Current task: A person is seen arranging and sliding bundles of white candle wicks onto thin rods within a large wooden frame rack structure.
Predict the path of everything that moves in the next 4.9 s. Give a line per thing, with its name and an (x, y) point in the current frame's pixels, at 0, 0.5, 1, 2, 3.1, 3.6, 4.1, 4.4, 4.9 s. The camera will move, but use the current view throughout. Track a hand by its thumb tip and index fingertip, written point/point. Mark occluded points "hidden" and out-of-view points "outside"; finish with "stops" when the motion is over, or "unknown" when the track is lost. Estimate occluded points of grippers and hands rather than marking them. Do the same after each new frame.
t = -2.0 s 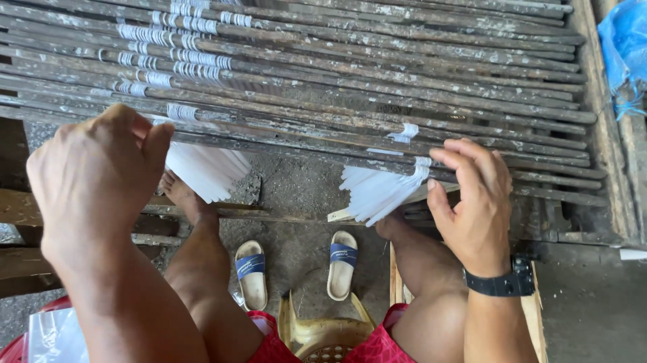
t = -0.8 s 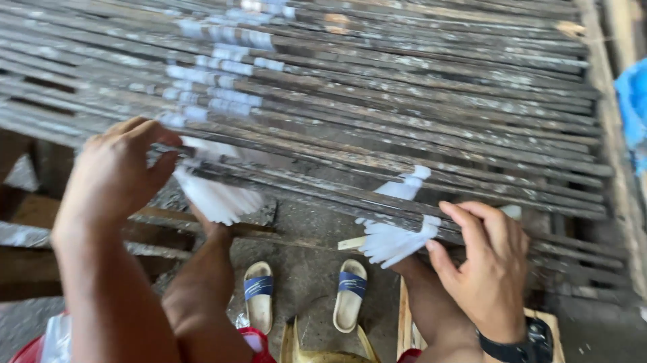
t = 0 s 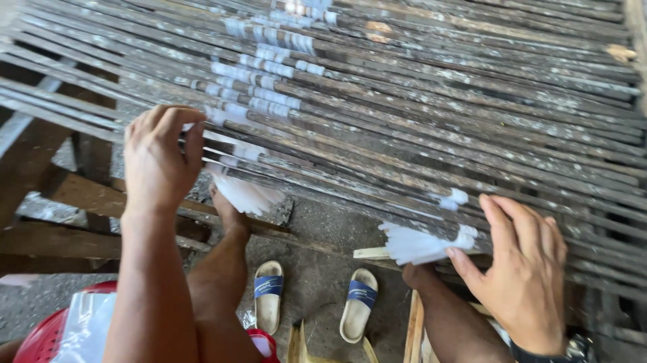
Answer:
wooden rod with hanging white candles: (323, 153) (323, 153) (323, 153) (348, 157) (319, 128) (325, 53) (342, 19) (339, 110) (334, 153)
left hand: (199, 122)/(198, 120) (208, 122)/(206, 128) (208, 124)/(203, 126) (223, 114)/(208, 101) (218, 109)/(192, 86) (170, 30)/(140, 16) outside (173, 78)/(151, 52) (197, 119)/(189, 98)
right hand: (452, 249)/(485, 200) (439, 255)/(479, 207) (443, 258)/(480, 207) (450, 259)/(487, 213) (450, 251)/(482, 211) (454, 254)/(484, 214) (457, 258)/(490, 216) (463, 256)/(492, 216) (504, 247)/(509, 229)

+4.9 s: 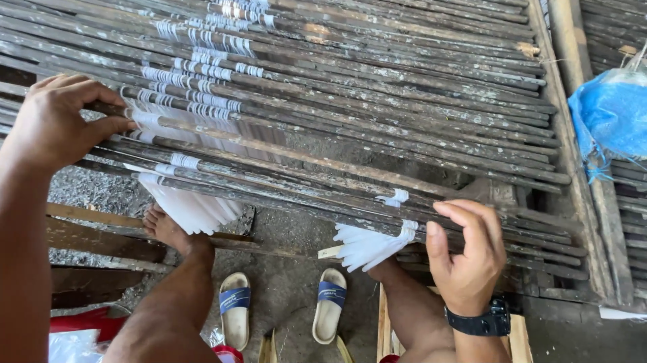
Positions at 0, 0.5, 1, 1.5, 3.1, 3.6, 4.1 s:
wooden rod with hanging white candles: (278, 150) (257, 155) (276, 157) stops
left hand: (130, 125)/(119, 103) (134, 114)/(127, 106) (210, 113)/(191, 87) (200, 120)/(200, 84) (185, 95)/(191, 82) unknown
right hand: (435, 222)/(439, 206) (411, 214)/(420, 189) (415, 214)/(423, 189) (416, 213)/(424, 189) (412, 219)/(423, 189) (410, 218)/(425, 191) (421, 246)/(444, 191)

